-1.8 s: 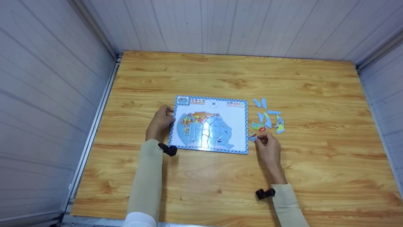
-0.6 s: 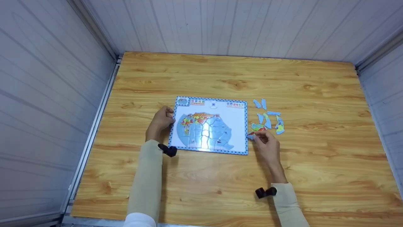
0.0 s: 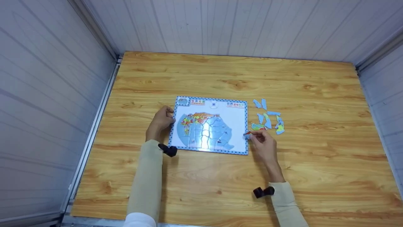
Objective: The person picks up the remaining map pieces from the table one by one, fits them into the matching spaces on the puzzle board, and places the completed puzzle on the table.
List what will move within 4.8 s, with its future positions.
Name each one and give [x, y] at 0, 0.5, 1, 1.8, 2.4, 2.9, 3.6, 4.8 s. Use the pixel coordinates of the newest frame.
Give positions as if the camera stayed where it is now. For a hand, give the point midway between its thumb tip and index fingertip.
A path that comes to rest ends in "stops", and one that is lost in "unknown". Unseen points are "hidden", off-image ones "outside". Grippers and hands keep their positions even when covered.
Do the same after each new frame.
blue puzzle piece with red-orange tip: [247, 136] [244, 135] [241, 136] [237, 139] [234, 140] [233, 141] stops
right hand: [249, 133] [246, 133] [244, 133] [239, 136] [236, 138] stops

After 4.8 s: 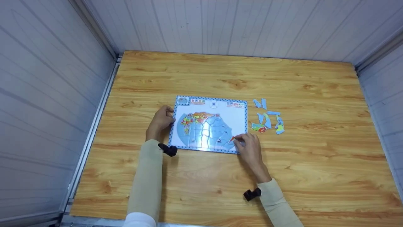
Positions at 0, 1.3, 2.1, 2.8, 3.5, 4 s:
right hand: [233, 138] [239, 134] [242, 133] [246, 132] [252, 129] [256, 128]

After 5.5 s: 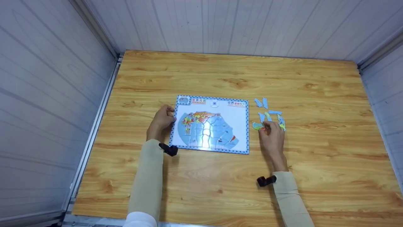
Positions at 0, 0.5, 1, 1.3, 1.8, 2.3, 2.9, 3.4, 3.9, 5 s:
large blue puzzle piece with yellow-green land: [281, 123] [281, 123] [280, 125] [281, 125] [281, 125] [281, 126] [278, 126] [274, 125] [267, 125] [257, 125]
right hand: [260, 124] [268, 123] [277, 123] [278, 124] [281, 124] [281, 125] [280, 124] [277, 124] [268, 123] [258, 123]

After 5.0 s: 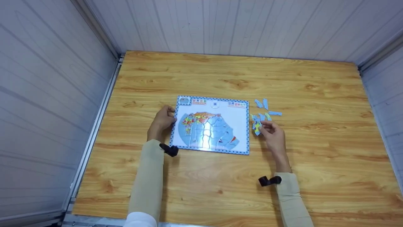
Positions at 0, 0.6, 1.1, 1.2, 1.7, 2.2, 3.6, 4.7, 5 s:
large blue puzzle piece with yellow-green land: [257, 125] [253, 126] [249, 127] [247, 128] [241, 129] [238, 130] [235, 132] stops
right hand: [259, 124] [254, 124] [250, 125] [249, 125] [244, 127] [240, 128] [237, 129] stops

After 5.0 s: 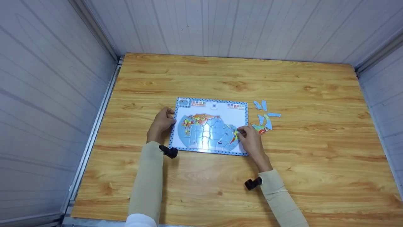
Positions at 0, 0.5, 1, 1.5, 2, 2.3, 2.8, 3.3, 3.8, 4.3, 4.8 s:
right hand: [235, 131] [235, 131] [236, 131] [238, 129] [245, 127] [248, 125] [255, 122] [259, 120] stops

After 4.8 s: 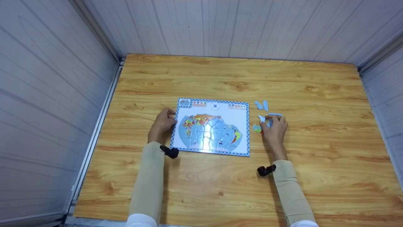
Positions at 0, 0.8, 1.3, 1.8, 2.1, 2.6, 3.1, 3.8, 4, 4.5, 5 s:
small tapered light-blue puzzle piece: [262, 119] [263, 120] [264, 120] [261, 120] [258, 120] [255, 120] [251, 121] [243, 124] [242, 124] [240, 127] [239, 128]
right hand: [261, 118] [264, 117] [266, 115] [263, 115] [259, 115] [256, 115] [252, 116] [244, 119] [243, 120] [242, 122] [240, 124]

